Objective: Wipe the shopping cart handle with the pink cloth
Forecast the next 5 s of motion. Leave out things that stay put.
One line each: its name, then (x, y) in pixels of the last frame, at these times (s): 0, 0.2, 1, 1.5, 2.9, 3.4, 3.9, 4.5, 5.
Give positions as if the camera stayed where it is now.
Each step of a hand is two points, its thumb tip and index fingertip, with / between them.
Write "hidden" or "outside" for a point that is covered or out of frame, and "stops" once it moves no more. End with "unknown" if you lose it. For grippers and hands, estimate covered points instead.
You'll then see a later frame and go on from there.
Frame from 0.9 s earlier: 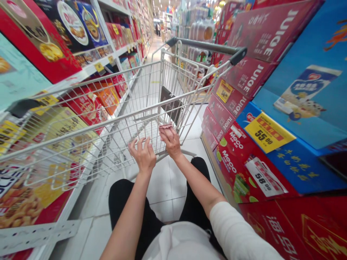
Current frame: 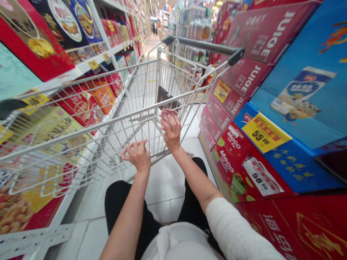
pink cloth: (169, 114) (165, 133) (163, 124) (165, 120) (172, 131) (160, 146) (157, 144) (159, 147) (168, 138)
right hand: (165, 128)/(160, 122) (163, 140)/(158, 136) (159, 135)/(154, 129) (161, 132)/(156, 126) (171, 141)/(166, 135) (158, 152)/(154, 149) (154, 151)/(151, 147) (158, 153)/(154, 150) (168, 146)/(162, 141)

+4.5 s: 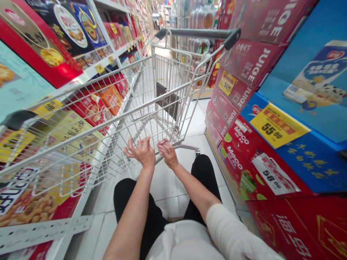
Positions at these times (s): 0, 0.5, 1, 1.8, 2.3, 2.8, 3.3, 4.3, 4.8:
pink cloth: (162, 144) (170, 135) (142, 101) (115, 116) (149, 103) (148, 104) (141, 106) (149, 109) (150, 111)
metal wire shopping cart: (137, 116) (135, 118) (131, 123) (116, 123) (114, 125) (119, 120) stops
left hand: (147, 140)/(151, 139) (147, 140)/(150, 139) (148, 145)/(149, 139) (110, 135)/(100, 123) (114, 136)/(100, 122) (128, 138)/(121, 127) (126, 139)/(120, 127) (126, 141)/(120, 128) (128, 142)/(120, 129)
right hand: (161, 150)/(157, 148) (170, 144)/(165, 139) (146, 116)/(134, 108) (107, 128)/(107, 127) (150, 105)/(144, 100) (154, 119)/(146, 104) (145, 120)/(135, 117) (153, 123)/(144, 109) (150, 128)/(141, 117)

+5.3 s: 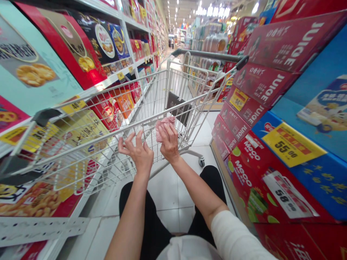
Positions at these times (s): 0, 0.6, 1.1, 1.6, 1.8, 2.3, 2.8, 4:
pink cloth: (164, 126) (169, 119) (168, 119) (169, 118) (167, 133) (177, 121) (175, 136) (173, 151)
metal wire shopping cart: (144, 123) (143, 122) (143, 122) (144, 123) (144, 122) (144, 120) (147, 118) (149, 117)
left hand: (144, 145)/(142, 132) (148, 147)/(143, 135) (151, 153)/(151, 146) (151, 154)/(151, 145) stops
right hand: (164, 139)/(157, 129) (170, 132)/(162, 122) (170, 133)/(161, 123) (172, 131)/(164, 123) (170, 141)/(161, 134) (180, 132)/(172, 125) (176, 144)/(170, 137) (176, 155)/(171, 149)

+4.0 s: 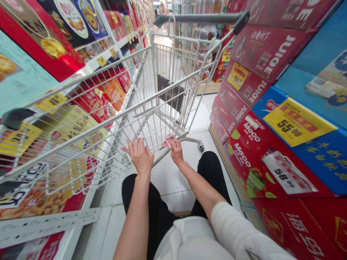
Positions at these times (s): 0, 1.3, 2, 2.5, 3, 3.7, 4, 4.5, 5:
pink cloth: (169, 140) (158, 133) (157, 143) (154, 146) (116, 114) (103, 122) (152, 100) (90, 136) (151, 103)
metal wire shopping cart: (136, 106) (134, 108) (132, 114) (133, 115) (127, 119) (122, 119) (121, 120) (120, 121) (125, 120)
left hand: (146, 147)/(144, 138) (146, 149)/(144, 137) (142, 155)/(144, 138) (141, 155)/(144, 139) (118, 149)/(117, 138) (87, 135)/(95, 137) (88, 135)/(96, 138) (66, 146)/(94, 139) (84, 147)/(104, 137)
right hand: (172, 144)/(167, 138) (158, 142)/(154, 134) (156, 150)/(150, 146) (156, 153)/(148, 149) (127, 133)/(110, 125) (94, 142)/(77, 136) (154, 103)/(148, 100) (92, 138)/(93, 136) (150, 102)/(150, 101)

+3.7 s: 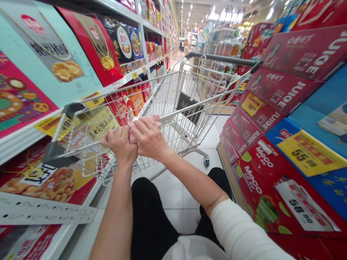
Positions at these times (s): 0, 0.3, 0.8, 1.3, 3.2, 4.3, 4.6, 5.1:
pink cloth: (146, 122) (184, 112) (135, 131) (183, 114) (168, 124) (170, 134) (176, 119) (180, 121)
left hand: (131, 130)/(134, 133) (132, 131)/(134, 134) (124, 135)/(134, 135) (136, 138)/(142, 134) (150, 140)/(149, 129) (157, 149)/(157, 143) stops
right hand: (136, 136)/(127, 129) (185, 114)/(181, 111) (136, 133)/(136, 132) (182, 113)/(181, 112) (166, 137)/(161, 130) (169, 140)/(165, 136) (174, 132)/(169, 126) (180, 133)/(174, 128)

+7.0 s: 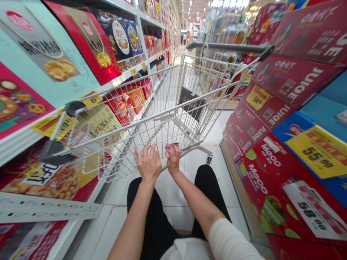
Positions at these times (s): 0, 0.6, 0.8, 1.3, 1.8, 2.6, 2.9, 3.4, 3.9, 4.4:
pink cloth: (171, 147) (165, 152) (165, 142) (160, 113) (152, 127) (161, 119) (141, 126) (147, 127) (158, 125) (160, 131)
metal wire shopping cart: (158, 118) (156, 120) (156, 119) (155, 122) (151, 123) (153, 124) (152, 124) (153, 122) stops
left hand: (156, 151)/(155, 143) (156, 153)/(155, 144) (154, 154)/(155, 144) (134, 154)/(138, 147) (102, 137)/(115, 142) (107, 141)/(118, 145) (108, 143)/(115, 139) (142, 150)/(136, 141) (141, 149)/(134, 140) (141, 150)/(133, 140)
right hand: (170, 153)/(165, 148) (162, 158)/(157, 152) (164, 152)/(160, 146) (163, 126)/(152, 114) (130, 128)/(131, 126) (142, 125)/(142, 124) (137, 133)/(131, 124) (148, 141)/(142, 136) (155, 134)/(153, 128) (158, 140)/(153, 134)

